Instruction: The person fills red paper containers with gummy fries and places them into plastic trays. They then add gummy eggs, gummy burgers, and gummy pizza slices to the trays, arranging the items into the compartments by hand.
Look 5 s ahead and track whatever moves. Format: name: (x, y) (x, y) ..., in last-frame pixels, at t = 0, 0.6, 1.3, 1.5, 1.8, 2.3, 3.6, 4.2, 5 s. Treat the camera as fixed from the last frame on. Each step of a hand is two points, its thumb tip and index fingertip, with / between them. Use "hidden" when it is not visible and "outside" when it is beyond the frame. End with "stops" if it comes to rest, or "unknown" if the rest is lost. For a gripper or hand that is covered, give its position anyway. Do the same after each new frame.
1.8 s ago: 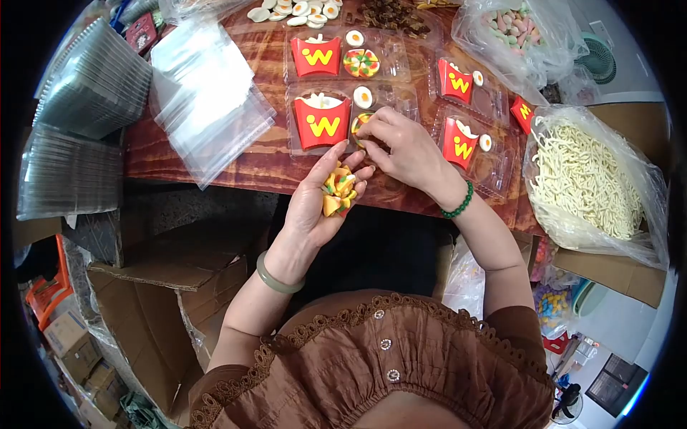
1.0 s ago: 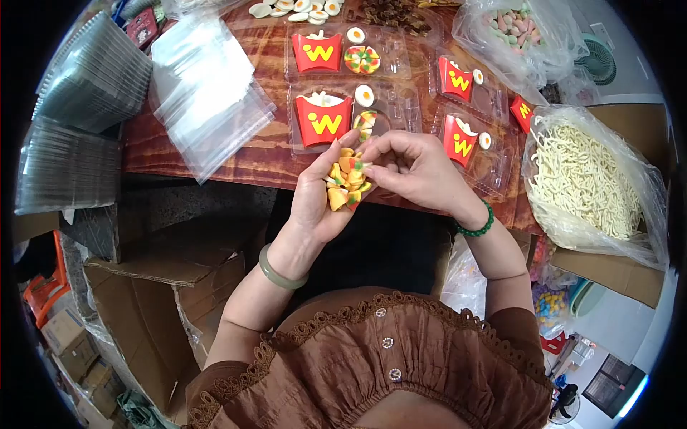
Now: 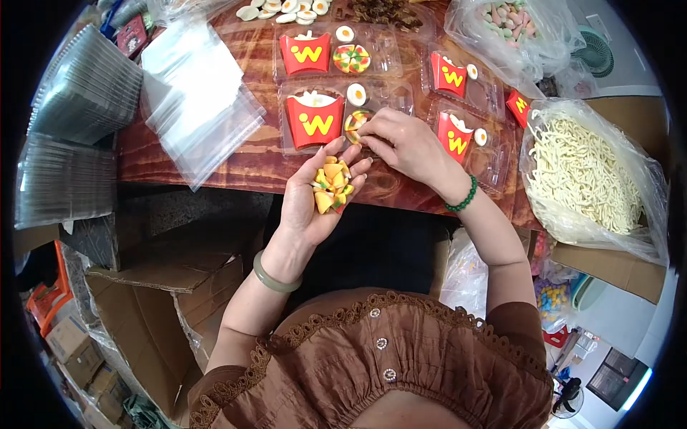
handful of gummy pizza slices: (332, 186) (343, 185) (344, 185) (344, 184) (349, 185) (346, 186) (434, 152) (435, 92) (450, 104)
gummy pizza slice: hidden (364, 157) (374, 129) (375, 128) (374, 130) (373, 133) hidden hidden hidden
gummy pizza slice: hidden hidden hidden hidden (357, 168) (378, 114) hidden hidden hidden
gummy pizza slice: hidden hidden hidden hidden hidden hidden (471, 117) (479, 88) hidden
left hand: (320, 149)/(344, 139) (327, 146)/(357, 135) (331, 148)/(356, 137) (332, 148)/(357, 136) (337, 147)/(363, 135) (341, 150)/(363, 141) (448, 121)/(461, 129) (439, 67)/(452, 71) (460, 79)/(475, 92)
right hand: (370, 140)/(368, 130) (380, 161)/(374, 152) (380, 134)/(384, 130) (386, 130)/(388, 123) (368, 168)/(370, 156) (385, 120)/(389, 116) (480, 121)/(477, 112) (486, 86)/(488, 80) (478, 90)/(476, 90)

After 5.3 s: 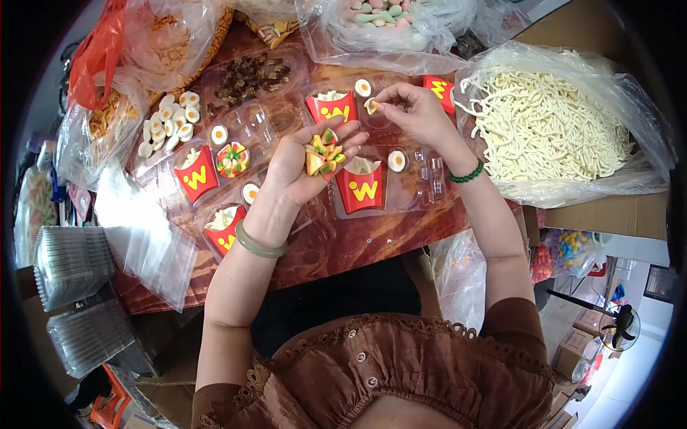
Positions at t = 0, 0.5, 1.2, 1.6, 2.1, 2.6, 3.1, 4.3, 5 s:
handful of gummy pizza slices: (323, 153) (317, 147) (320, 158) (311, 150) (316, 147) (325, 152) (331, 171) (324, 149) (322, 154)
gummy pizza slice: hidden hidden (373, 105) (379, 118) (369, 117) (369, 120) (370, 123) hidden hidden
gummy pizza slice: hidden hidden hidden hidden hidden (341, 149) (378, 110) hidden hidden
gummy pizza slice: hidden hidden hidden hidden hidden hidden hidden (351, 130) (385, 104)
left hand: (319, 124)/(342, 120) (311, 121)/(330, 114) (316, 126)/(340, 122) (304, 120)/(326, 116) (305, 119)/(328, 115) (311, 117)/(343, 108) (335, 134)/(352, 136) (317, 115)/(343, 109) (315, 122)/(339, 119)
right hand: (376, 107)/(375, 104) (374, 115)/(373, 108) (386, 105)/(384, 99) (381, 112)/(382, 109) (372, 124)/(377, 117) (348, 149)/(345, 143) (389, 105)/(389, 102) (363, 140)/(357, 133) (392, 103)/(386, 97)

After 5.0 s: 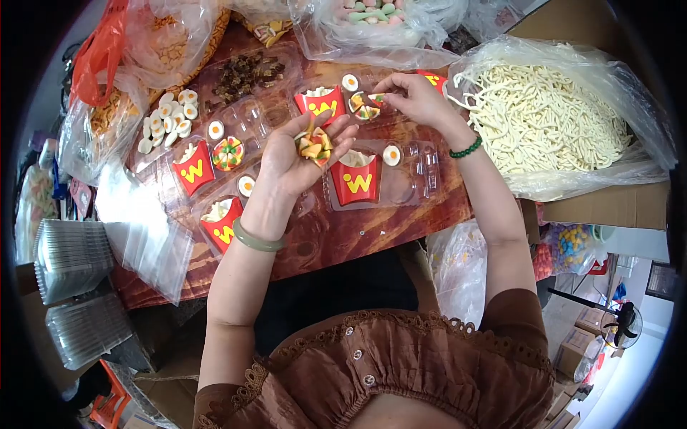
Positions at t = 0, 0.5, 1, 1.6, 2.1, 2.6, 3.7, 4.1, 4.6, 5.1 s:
handful of gummy pizza slices: (315, 146) (315, 135) (324, 140) (307, 142) (303, 146) (304, 149) (290, 162) (293, 182) (330, 251) (345, 259)
gummy pizza slice: hidden hidden (361, 94) (370, 94) (375, 90) (366, 97) (361, 102) (362, 103) (367, 105) (367, 105)
left hand: (307, 115)/(330, 112) (302, 106)/(331, 99) (317, 110)/(345, 105) (299, 111)/(326, 103) (294, 113)/(320, 107) (296, 118)/(320, 111) (282, 131)/(309, 119) (281, 149)/(314, 138) (324, 218)/(347, 217) (337, 231)/(360, 227)
right hand: (383, 97)/(378, 90) (372, 100)/(368, 95) (372, 92)/(369, 90) (370, 93)/(372, 89) (380, 89)/(377, 83) (368, 94)/(369, 90) (361, 102)/(370, 99) (365, 102)/(370, 99) (410, 207)/(415, 186) (414, 203)/(420, 194)

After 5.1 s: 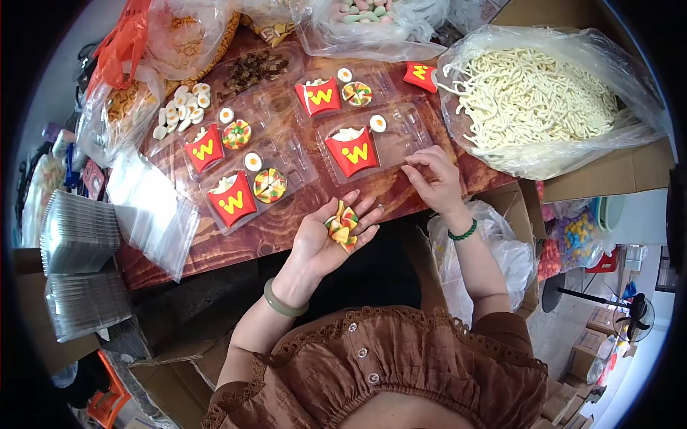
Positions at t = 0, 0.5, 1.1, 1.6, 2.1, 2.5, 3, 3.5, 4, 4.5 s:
handful of gummy pizza slices: (342, 225) (354, 213) (355, 220) (355, 210) (355, 196) stops
gummy pizza slice: hidden hidden (366, 210) (378, 199) (400, 149) (392, 142) (381, 135) stops
gummy pizza slice: hidden hidden hidden hidden hidden hidden hidden (391, 139) (380, 145) (379, 146)
left hand: (334, 199)/(356, 194) (345, 186)/(374, 179) (351, 194)/(376, 191) (352, 184)/(376, 183) (354, 170)/(377, 167) (353, 167)/(373, 163) stops
right hand: (407, 170)/(411, 160) (366, 240)/(367, 227) (369, 230)/(369, 221) (393, 193)/(386, 181) (406, 156)/(409, 150) (397, 142)/(400, 134) (386, 146)/(388, 136) (396, 145)/(398, 136) (388, 148)/(382, 137) (384, 149)/(386, 141)

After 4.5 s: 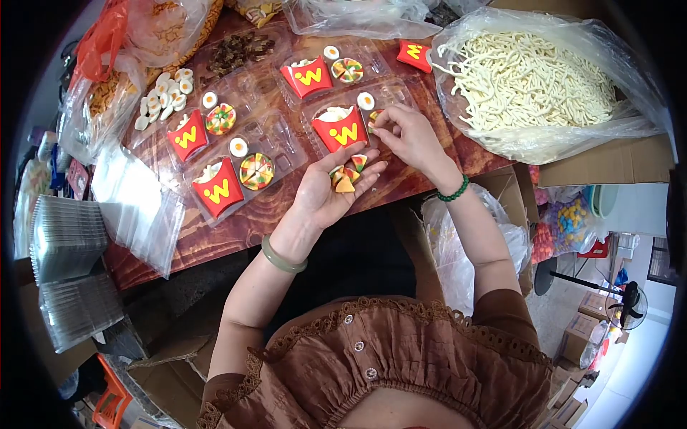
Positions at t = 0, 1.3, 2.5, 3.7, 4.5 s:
handful of gummy pizza slices: (347, 175) (350, 182) (354, 187) (353, 182) (353, 179)
gummy pizza slice: (359, 162) (373, 162) (376, 129) stops
gummy pizza slice: hidden hidden (377, 162) (391, 125) (386, 132)
left hand: (343, 148)/(365, 145) (346, 153)/(370, 149) (360, 151)/(380, 151) (356, 149)/(372, 145) (356, 148)/(372, 145)
right hand: (378, 130)/(380, 121) (378, 168)/(374, 158) (387, 158)/(384, 154) (392, 130)/(391, 121) (397, 131)/(392, 124)

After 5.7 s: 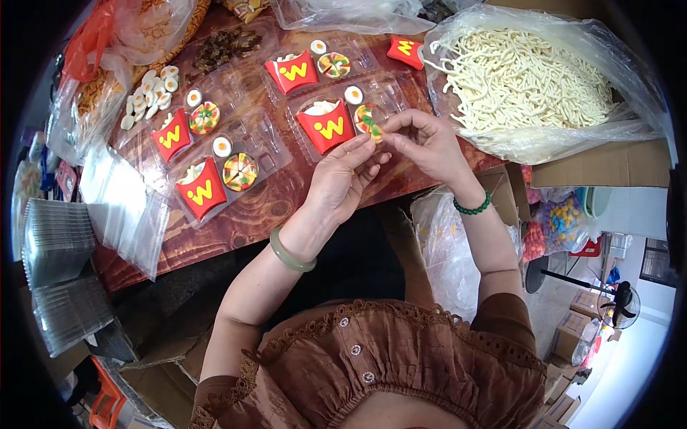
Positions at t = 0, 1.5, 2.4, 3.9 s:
gummy pizza slice: (376, 133) (381, 110) hidden hidden
left hand: (364, 140)/(374, 137) (357, 140)/(370, 135) (305, 132)/(328, 126) outside
right hand: (390, 136)/(385, 128) (395, 109)/(387, 100) (393, 112)/(392, 97) (409, 145)/(408, 130)

